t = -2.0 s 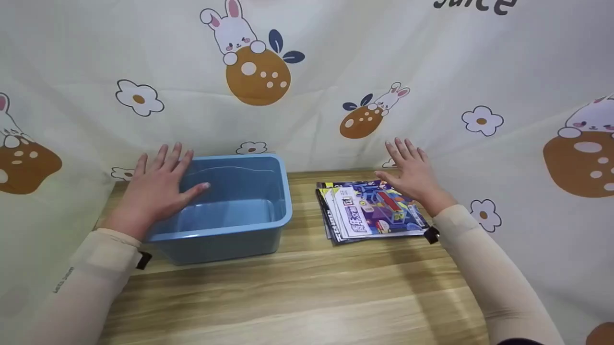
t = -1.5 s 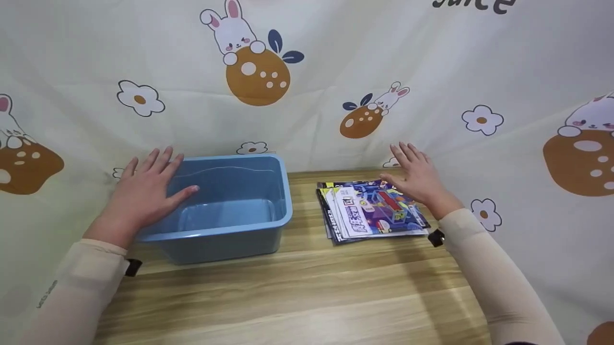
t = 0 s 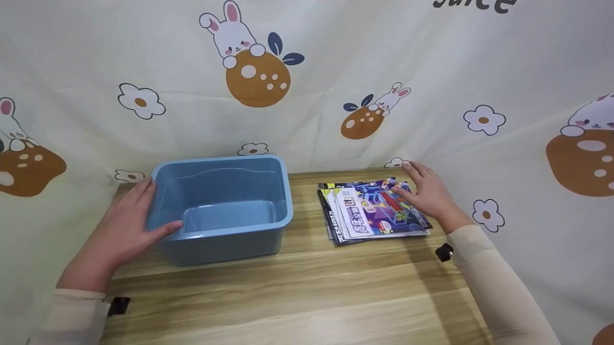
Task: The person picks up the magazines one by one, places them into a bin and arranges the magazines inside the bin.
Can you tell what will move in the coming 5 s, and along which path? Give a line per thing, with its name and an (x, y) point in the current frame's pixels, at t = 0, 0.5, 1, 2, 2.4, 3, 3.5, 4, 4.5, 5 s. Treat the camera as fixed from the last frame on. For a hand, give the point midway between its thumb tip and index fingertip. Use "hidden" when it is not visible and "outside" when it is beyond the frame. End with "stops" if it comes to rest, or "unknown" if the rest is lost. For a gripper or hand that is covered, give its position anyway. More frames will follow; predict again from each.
purple illustrated magazine: (381, 210) (381, 210) (381, 210) (381, 210) (381, 209) (381, 209) (381, 208) (381, 203) (378, 196) (369, 190)
right hand: (394, 179) (395, 182) (395, 185) (397, 202) (397, 203) (396, 202) (400, 196) (405, 189) (403, 185) (396, 178)

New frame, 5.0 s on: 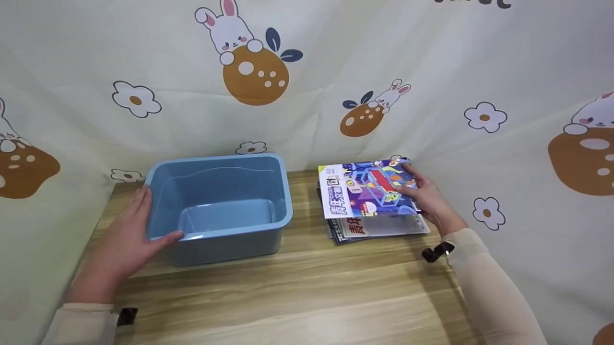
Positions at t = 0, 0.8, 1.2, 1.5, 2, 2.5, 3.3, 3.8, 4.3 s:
purple illustrated magazine: (368, 189) (353, 178) (344, 177) (335, 176) (321, 174) (301, 175) (271, 180) (254, 181) (240, 189)
right hand: (396, 176) (383, 165) (373, 162) (367, 159) (355, 156) (334, 156) (302, 160) (289, 159) (272, 165)

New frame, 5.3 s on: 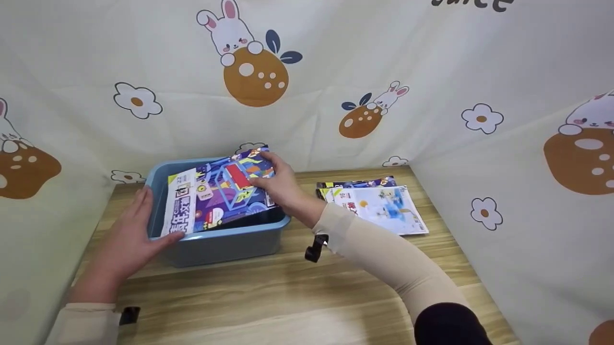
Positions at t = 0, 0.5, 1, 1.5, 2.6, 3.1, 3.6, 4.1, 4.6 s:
purple illustrated magazine: (222, 194) (217, 195) (220, 199) (224, 203) (234, 216) stops
right hand: (251, 167) (244, 171) (241, 175) (237, 182) (317, 176) (379, 191) (398, 201) stops

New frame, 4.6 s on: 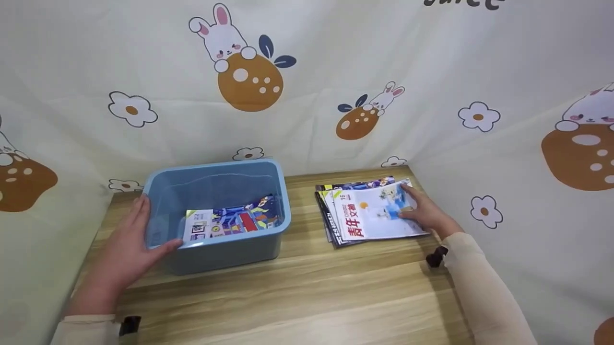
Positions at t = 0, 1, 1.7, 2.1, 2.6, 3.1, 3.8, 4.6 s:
white magazine with red title: (378, 211) (381, 205) (376, 198) (375, 192) (366, 186) (349, 179) (322, 180) (290, 183)
right hand: (395, 202) (398, 194) (394, 190) (396, 185) (388, 177) (375, 167) (348, 166) (317, 166)

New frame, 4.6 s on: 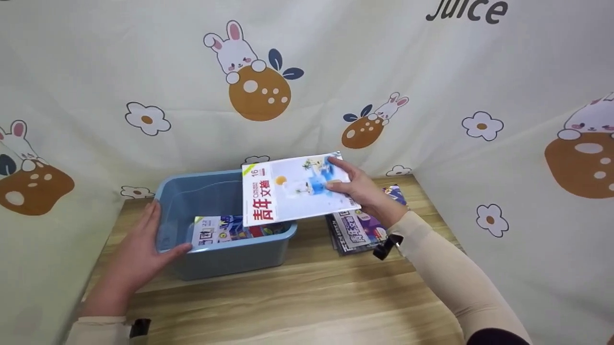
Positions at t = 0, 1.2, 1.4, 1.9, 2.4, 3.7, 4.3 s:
white magazine with red title: (297, 189) (260, 196) (254, 198) (241, 201) (233, 205) (226, 208) (236, 229)
right hand: (323, 174) (287, 177) (280, 178) (266, 181) (256, 184) (248, 187) (248, 178)

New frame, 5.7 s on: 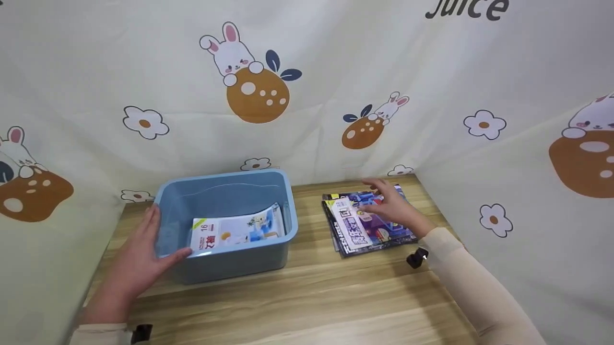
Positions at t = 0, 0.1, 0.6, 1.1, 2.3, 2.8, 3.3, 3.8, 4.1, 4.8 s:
purple illustrated magazine: (372, 218) (372, 218) (372, 218) (372, 218) (372, 218) (375, 216) (377, 210) (373, 203) (369, 199) (361, 192)
right hand: (358, 198) (363, 199) (382, 203) (390, 204) (390, 208) (393, 206) (400, 199) (398, 194) (396, 190) (391, 182)

